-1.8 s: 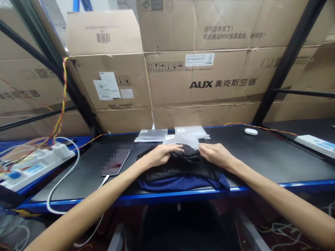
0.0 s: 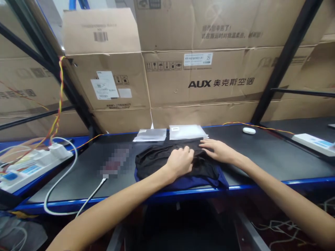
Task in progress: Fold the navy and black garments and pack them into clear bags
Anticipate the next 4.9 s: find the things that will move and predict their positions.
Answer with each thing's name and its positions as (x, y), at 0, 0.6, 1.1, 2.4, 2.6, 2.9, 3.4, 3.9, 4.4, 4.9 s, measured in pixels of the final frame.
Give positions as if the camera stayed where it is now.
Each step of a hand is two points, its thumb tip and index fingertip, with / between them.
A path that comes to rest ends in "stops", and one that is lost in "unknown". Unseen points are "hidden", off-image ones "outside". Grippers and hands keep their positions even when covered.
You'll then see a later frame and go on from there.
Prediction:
black garment: (193, 156) (190, 153) (199, 154) (184, 155) (185, 154) (187, 154) (179, 155) (173, 156) (176, 156) (177, 163)
left hand: (191, 162)/(189, 155) (179, 158)/(191, 154) (195, 156)/(194, 150) (166, 155)/(165, 150) (168, 152)/(171, 146) (180, 158)/(178, 155) (157, 139)/(157, 133) (143, 150)/(145, 143) (155, 157)/(155, 156) (145, 181)/(151, 182)
right hand: (204, 150)/(197, 146) (206, 153)/(198, 147) (209, 148)/(201, 145) (205, 151)/(200, 149) (203, 157)/(200, 150) (202, 158)/(200, 149) (201, 166)/(194, 157) (202, 165)/(194, 155) (202, 166)/(198, 164) (218, 173)/(208, 174)

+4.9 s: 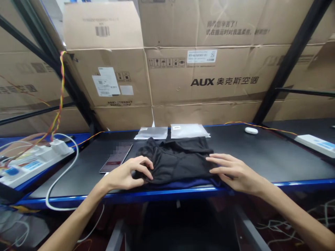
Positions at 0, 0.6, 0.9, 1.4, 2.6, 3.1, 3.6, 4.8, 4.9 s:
clear plastic bag: (152, 132) (152, 132) (152, 132) (152, 132) (152, 132) (153, 131) (166, 123) (182, 142) (183, 142)
left hand: (146, 179)/(152, 180) (167, 146)/(167, 144) (167, 137)/(168, 136) (169, 138)/(170, 135) (160, 143)/(166, 140) (152, 136)/(157, 130) (162, 132)/(168, 121) (163, 153)/(180, 143) (162, 152)/(179, 144)
right hand: (219, 172)/(209, 173) (209, 154)/(205, 152) (208, 136)/(210, 139) (200, 139)/(204, 137) (188, 162)/(182, 148) (188, 161)/(182, 148) (193, 156)/(187, 148) (197, 150)/(189, 145) (198, 150)/(189, 145)

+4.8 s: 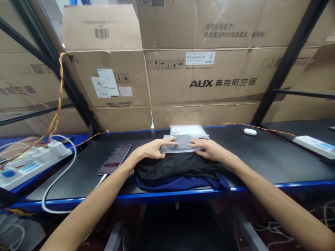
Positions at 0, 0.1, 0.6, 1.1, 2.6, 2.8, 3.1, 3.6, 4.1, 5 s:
black garment: hidden hidden hidden hidden hidden hidden (176, 145) (178, 147) (180, 152) (181, 160)
clear plastic bag: (181, 143) (182, 143) (180, 144) (181, 141) (175, 141) (175, 141) (176, 139) (181, 139) (179, 139) (175, 137)
left hand: (162, 154)/(179, 145) (161, 154)/(178, 145) (161, 150)/(167, 150) (162, 151)/(164, 151) (151, 142)/(156, 142) (156, 141)/(162, 141) (169, 149)/(174, 145) (175, 146)/(182, 137) (166, 149)/(180, 145) (161, 167)/(181, 159)
right hand: (196, 151)/(188, 147) (197, 151)/(188, 146) (197, 151)/(189, 146) (170, 156)/(172, 155) (196, 150)/(198, 151) (195, 148)/(198, 152) (193, 149)/(192, 151) (192, 152)/(192, 153) (197, 148)/(197, 150) (195, 140)/(188, 140)

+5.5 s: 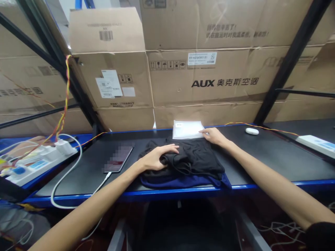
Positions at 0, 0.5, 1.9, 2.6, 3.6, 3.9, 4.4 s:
black garment: (182, 159) (183, 159) (188, 153) (198, 153) (187, 154) (190, 155) (185, 153)
left hand: (165, 164)/(180, 153) (160, 160)/(178, 153) (181, 149)/(184, 147) (211, 158)/(200, 151) (175, 152)/(174, 153) (190, 153)/(188, 145) (172, 137)/(171, 134)
right hand: (203, 134)/(199, 133) (203, 133)/(204, 139) (205, 151)/(198, 145) (208, 146)/(201, 143) (209, 154)/(201, 145) stops

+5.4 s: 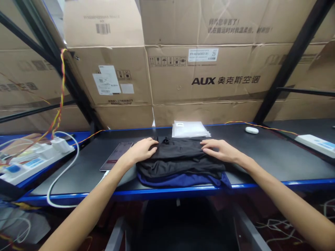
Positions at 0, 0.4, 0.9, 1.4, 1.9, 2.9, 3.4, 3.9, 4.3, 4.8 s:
left hand: (156, 148)/(160, 144) (154, 145)/(154, 146) (145, 173)/(152, 177) (164, 144)/(172, 139) (169, 136)/(169, 132) (173, 161)/(176, 146) stops
right hand: (205, 151)/(202, 151) (208, 151)/(206, 151) (217, 173)/(209, 174) (209, 147)/(200, 140) (203, 133)/(203, 133) (186, 159)/(179, 147) unknown

